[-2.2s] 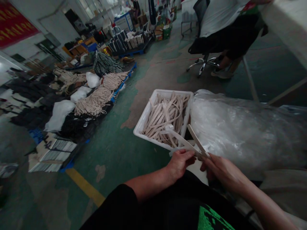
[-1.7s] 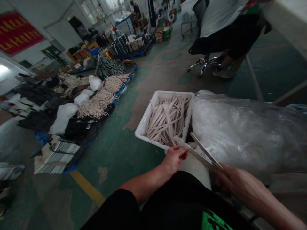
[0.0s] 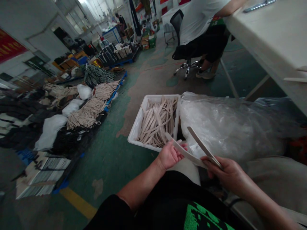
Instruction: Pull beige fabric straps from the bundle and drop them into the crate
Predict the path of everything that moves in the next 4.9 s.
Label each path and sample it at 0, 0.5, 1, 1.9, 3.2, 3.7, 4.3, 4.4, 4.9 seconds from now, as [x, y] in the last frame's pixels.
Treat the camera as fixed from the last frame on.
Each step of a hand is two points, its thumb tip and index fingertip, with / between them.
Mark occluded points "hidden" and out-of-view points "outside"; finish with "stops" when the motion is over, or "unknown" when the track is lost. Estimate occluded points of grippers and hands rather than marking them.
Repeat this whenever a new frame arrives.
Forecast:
beige fabric strap: [187, 155] [166, 154] [188, 176] [202, 158] hidden hidden hidden hidden hidden
beige fabric strap: [204, 148] [219, 144] [242, 139] [233, 139] [220, 137] [218, 138] [212, 139] [232, 132] [243, 131]
clear plastic sleeve: hidden hidden hidden [183, 149] [176, 150] [153, 110] hidden hidden hidden
left hand: [174, 139]/[181, 143] [159, 122]/[159, 120] [181, 158]/[184, 157] [187, 162]/[186, 165] [177, 148]/[170, 151] [155, 110]/[153, 111] [215, 168]/[210, 156] [213, 169]/[209, 162] [206, 174]/[200, 174]
right hand: [202, 161]/[201, 167] [213, 154]/[204, 151] [232, 152]/[216, 147] [218, 150]/[216, 152] [213, 149]/[209, 148] [210, 148]/[206, 150] [208, 148]/[211, 152] [219, 142]/[220, 147] [224, 139]/[226, 145]

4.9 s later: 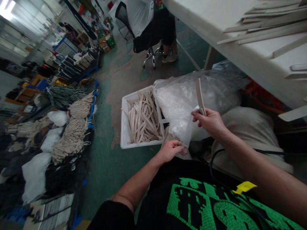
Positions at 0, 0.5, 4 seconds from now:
beige fabric strap: [201, 99] [198, 100] [170, 135]
left hand: [187, 147]/[185, 150] [191, 147]/[183, 150] [169, 135]/[169, 133]

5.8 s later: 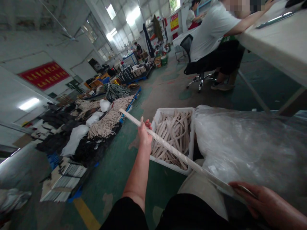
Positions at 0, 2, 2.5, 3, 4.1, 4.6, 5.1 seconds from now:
beige fabric strap: [180, 155] [176, 165] hidden hidden hidden hidden hidden
left hand: [143, 121]/[144, 118] [171, 128]/[168, 128] [204, 170]/[200, 168] [208, 168]/[202, 175] [215, 177]/[210, 161] [246, 223]/outside [230, 194]/[223, 197]
right hand: [232, 185]/[227, 190] [204, 184]/[193, 178] [203, 198]/[198, 195] [203, 196]/[202, 200] [240, 169]/[233, 171] [235, 170]/[229, 174] [232, 172]/[229, 177]

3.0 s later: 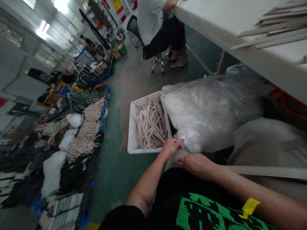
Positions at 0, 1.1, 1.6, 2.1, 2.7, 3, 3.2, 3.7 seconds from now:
beige fabric strap: [266, 171] [295, 177] hidden hidden [276, 162] [281, 165] [283, 166] [274, 170]
clear plastic sleeve: hidden hidden hidden hidden [183, 149] [174, 141] [143, 129] [146, 158]
left hand: [181, 139]/[179, 147] [183, 145]/[178, 134] [192, 178]/[187, 192] [192, 155]/[189, 159] [182, 157]/[177, 155] [160, 143]/[161, 144] [97, 117]/[99, 119] [161, 135]/[163, 136]
right hand: [181, 164]/[182, 166] [197, 130]/[195, 134] [195, 133]/[193, 137] [194, 135]/[194, 139] [193, 137]/[193, 142] [194, 137]/[199, 145] [197, 139]/[202, 148] [191, 150]/[199, 163]

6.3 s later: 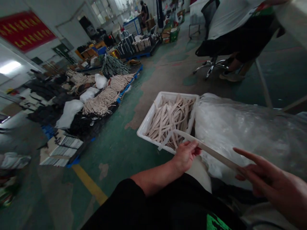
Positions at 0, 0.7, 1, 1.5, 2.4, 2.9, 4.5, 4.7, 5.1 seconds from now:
beige fabric strap: [218, 157] [217, 155] [218, 156] [214, 154] [224, 174] [201, 172] [205, 159] [171, 146] hidden
left hand: [201, 143]/[202, 146] [207, 146]/[209, 147] [209, 147]/[208, 148] [217, 153]/[216, 155] [210, 151]/[219, 157] [166, 122]/[170, 123] [179, 139]/[175, 142] [174, 110]/[171, 110] unknown
right hand: [230, 163]/[223, 149] [227, 162]/[223, 146] [224, 160]/[219, 146] [225, 163]/[217, 153] [228, 170]/[211, 161] [273, 201]/[255, 209] [260, 159]/[243, 155] [195, 176]/[186, 158] [186, 190]/[182, 185]

